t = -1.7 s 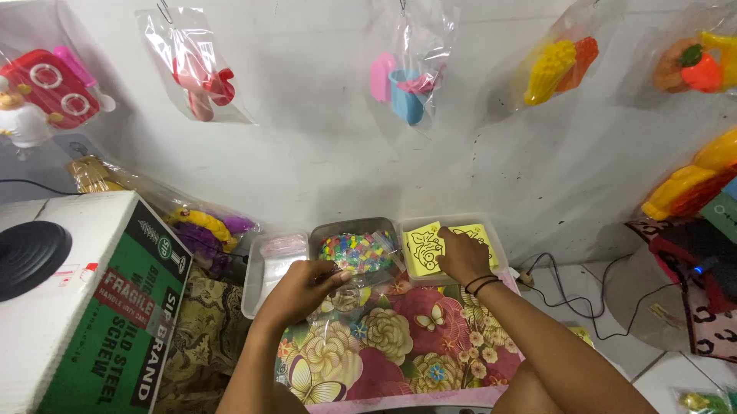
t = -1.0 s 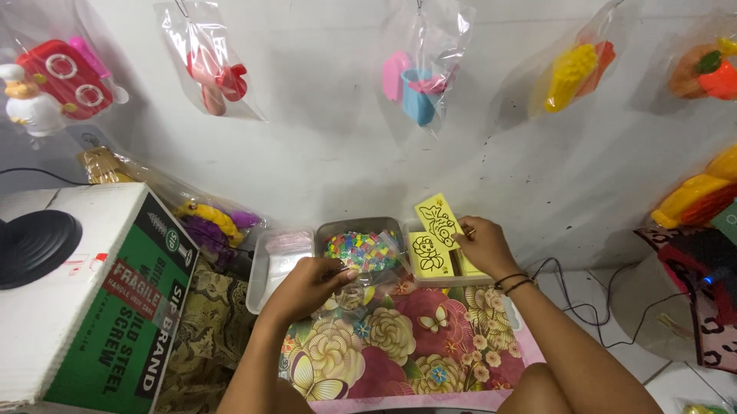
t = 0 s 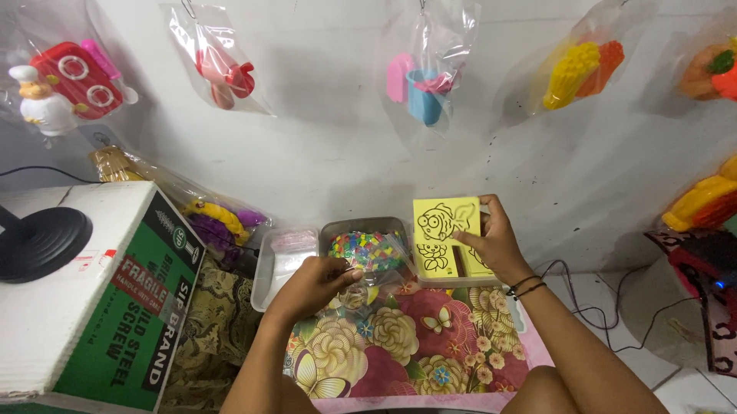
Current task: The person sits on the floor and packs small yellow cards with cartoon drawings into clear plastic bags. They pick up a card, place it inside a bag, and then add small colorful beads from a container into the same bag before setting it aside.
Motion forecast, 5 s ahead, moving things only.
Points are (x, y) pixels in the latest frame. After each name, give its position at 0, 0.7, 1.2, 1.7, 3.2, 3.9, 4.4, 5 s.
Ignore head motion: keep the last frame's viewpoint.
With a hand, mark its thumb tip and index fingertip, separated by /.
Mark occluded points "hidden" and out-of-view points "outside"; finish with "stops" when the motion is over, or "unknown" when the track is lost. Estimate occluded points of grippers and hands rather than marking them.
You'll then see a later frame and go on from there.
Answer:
yellow card with fish drawing: (447, 222) (431, 243) (425, 260) (422, 266) (402, 285) (401, 288) (387, 299) (384, 301)
clear plastic bag: (377, 273) (377, 276) (378, 276) (380, 280) (388, 290) (396, 289) (396, 295) (394, 296)
left hand: (358, 275)/(347, 290) (360, 276)/(345, 290) (362, 277)/(350, 289) (367, 279)/(356, 290) (378, 291)/(370, 292) (371, 291)/(368, 289) (379, 295)/(372, 293) (382, 295)/(376, 291)
right hand: (454, 236)/(468, 207) (442, 247)/(441, 215) (434, 258)/(426, 230) (433, 258)/(422, 233) (411, 276)/(420, 279) (423, 271)/(436, 278) (409, 292)/(413, 286) (405, 295)/(414, 284)

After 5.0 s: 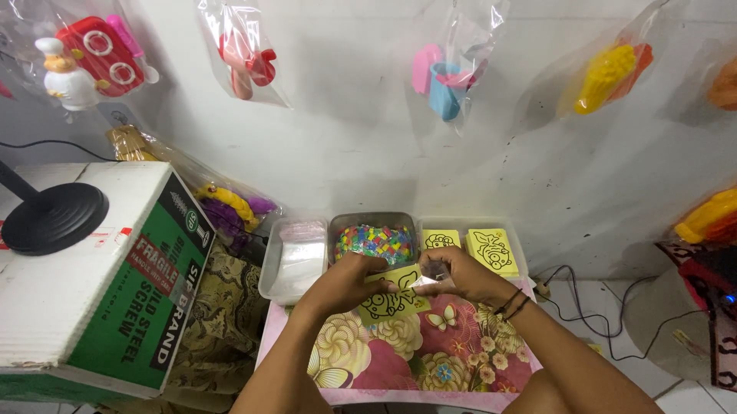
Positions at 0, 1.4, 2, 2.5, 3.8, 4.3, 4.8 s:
yellow card with fish drawing: (393, 296) (354, 251) (349, 265) (347, 269) (361, 281) (382, 291) (394, 294)
clear plastic bag: (403, 291) (365, 244) (359, 256) (360, 259) (372, 275) (395, 283) (403, 287)
small bunch of colorful beads: hidden hidden hidden hidden (433, 244) (422, 262) (402, 277)
left hand: (392, 289)/(386, 285) (351, 245)/(343, 250) (348, 256)/(338, 263) (342, 262)/(335, 265) (354, 275)/(347, 274) (379, 281)/(368, 284) (394, 284)/(385, 288)
right hand: (414, 290)/(424, 280) (412, 276)/(404, 259) (403, 279)/(401, 266) (423, 250)/(421, 243) (439, 242)/(433, 233) (416, 261)/(419, 254) (413, 268)/(419, 241)

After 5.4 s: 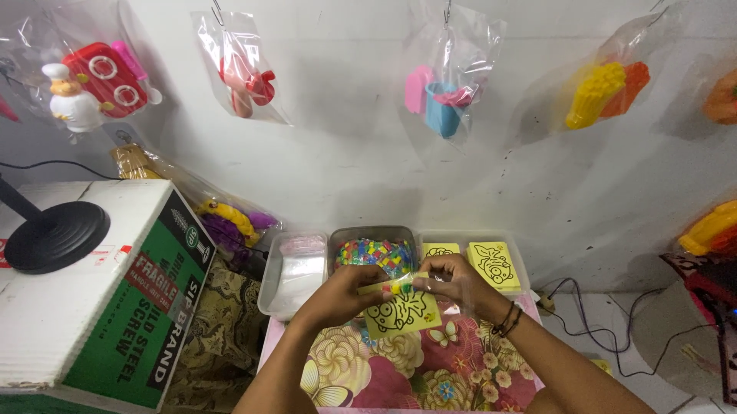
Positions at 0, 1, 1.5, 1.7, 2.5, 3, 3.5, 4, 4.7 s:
yellow card with fish drawing: (401, 308) (388, 313) (344, 266) (343, 268) (344, 279) (347, 278) (351, 279) stops
clear plastic bag: (409, 304) (400, 308) (358, 260) (355, 262) (358, 271) (361, 271) stops
small bunch of colorful beads: (396, 289) (381, 288) (330, 253) (329, 256) (332, 262) (336, 263) (339, 263) stops
left hand: (394, 299)/(395, 292) (377, 300)/(379, 291) (333, 260)/(328, 252) (333, 265)/(327, 254) (334, 274)/(332, 265) (338, 274)/(335, 264) stops
right hand: (410, 285)/(419, 290) (389, 289)/(402, 291) (408, 255)/(407, 268) (391, 293)/(384, 281) (368, 314)/(367, 312) (375, 304)/(390, 305) (388, 292)/(402, 292) (412, 303)/(411, 299) (418, 322)/(416, 318)

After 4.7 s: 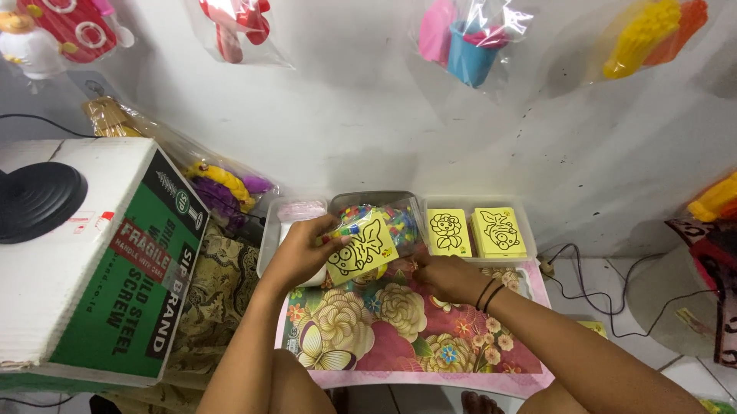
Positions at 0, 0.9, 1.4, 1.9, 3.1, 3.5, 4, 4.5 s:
yellow card with fish drawing: (360, 248) (365, 251) (368, 251) (371, 253) (368, 256) (369, 254) (373, 258) (377, 255)
clear plastic bag: (373, 241) (378, 245) (381, 244) (384, 247) (381, 249) (382, 247) (387, 251) (393, 248)
small bunch of colorful beads: (349, 231) (355, 234) (356, 233) (361, 234) (358, 238) (359, 236) (364, 240) (368, 237)
left hand: (344, 243)/(344, 235) (352, 246)/(350, 237) (352, 245)/(350, 237) (357, 247)/(356, 237) (359, 251)/(357, 241) (360, 250)/(359, 240) (362, 248)/(361, 240) (368, 250)/(366, 239)
right hand: (423, 291)/(422, 287) (439, 292)/(438, 293) (431, 301)/(429, 298) (438, 297)/(435, 298) (442, 299)/(440, 289) (437, 292)/(437, 289) (464, 235)/(455, 224) (455, 219)/(455, 211)

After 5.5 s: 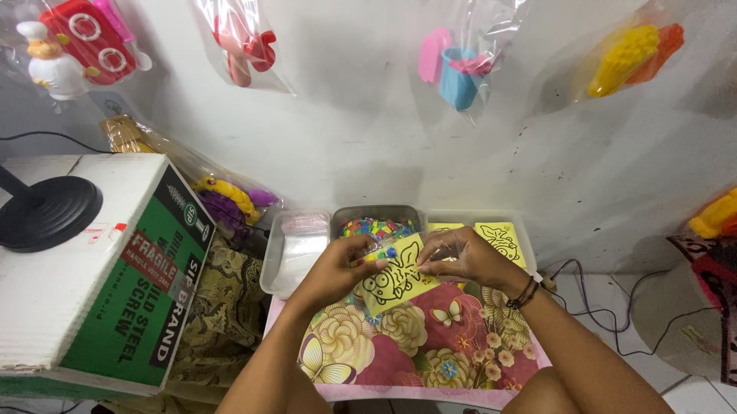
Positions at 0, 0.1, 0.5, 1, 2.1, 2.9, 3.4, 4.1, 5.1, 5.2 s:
yellow card with fish drawing: (396, 275) (400, 275) (401, 285) (401, 288) (396, 287) (395, 295) (394, 286) (390, 281) (414, 282) (414, 288)
clear plastic bag: (409, 269) (411, 270) (414, 277) (414, 279) (409, 279) (406, 286) (405, 278) (402, 273) (417, 271) (415, 277)
small bunch of colorful beads: (385, 254) (386, 255) (390, 276) (390, 279) (386, 276) (387, 285) (382, 275) (380, 271) (400, 282) (402, 290)
left hand: (384, 265)/(384, 260) (389, 265)/(389, 261) (393, 295)/(384, 282) (401, 299)/(394, 269) (393, 297)/(387, 267) (392, 305)/(391, 278) (381, 290)/(381, 266) (380, 284)/(377, 258) (391, 278)/(395, 263) (388, 264)/(389, 245)
right hand: (420, 271)/(416, 266) (420, 271)/(416, 266) (416, 280)/(418, 278) (421, 267)/(420, 265) (418, 280)/(417, 278) (420, 289)/(420, 289) (428, 254)/(424, 265) (434, 251)/(409, 271) (433, 252)/(428, 212) (429, 259)/(420, 219)

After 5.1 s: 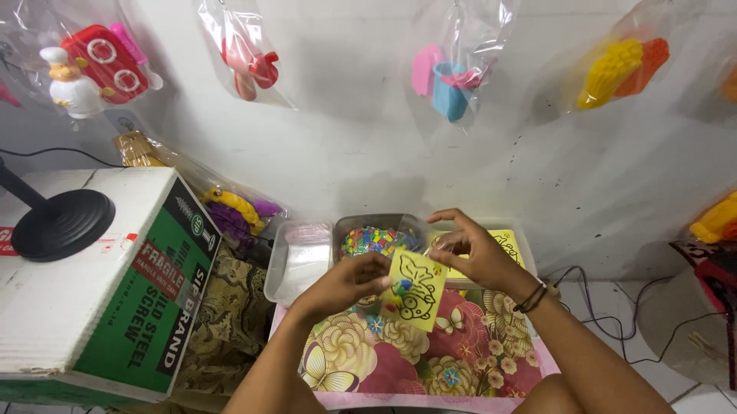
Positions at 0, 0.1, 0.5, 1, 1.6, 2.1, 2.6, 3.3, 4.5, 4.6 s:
yellow card with fish drawing: (415, 289) (414, 294) (404, 285) (400, 263) (400, 262) (397, 264) stops
clear plastic bag: (417, 277) (415, 283) (404, 274) (399, 253) (399, 253) (396, 257) (395, 262) stops
small bunch of colorful beads: (401, 289) (402, 297) (393, 293) (392, 268) (392, 267) (389, 270) (386, 273) hidden (388, 276) (385, 273)
left hand: (392, 284)/(396, 270) (388, 271)/(390, 253) (379, 259)/(371, 231) (378, 255)/(367, 248) (376, 258)/(373, 249) (370, 256)/(373, 248) (369, 257)/(372, 250) (371, 259)/(370, 258) (387, 258)/(374, 269) (384, 254)/(376, 264)
right hand: (433, 259)/(427, 220) (429, 266)/(420, 226) (427, 257)/(432, 199) (428, 247)/(421, 233) (428, 245)/(418, 240) (426, 249)/(417, 245) (421, 258)/(416, 246) (423, 258)/(419, 256) (432, 239)/(424, 226) (430, 244)/(422, 220)

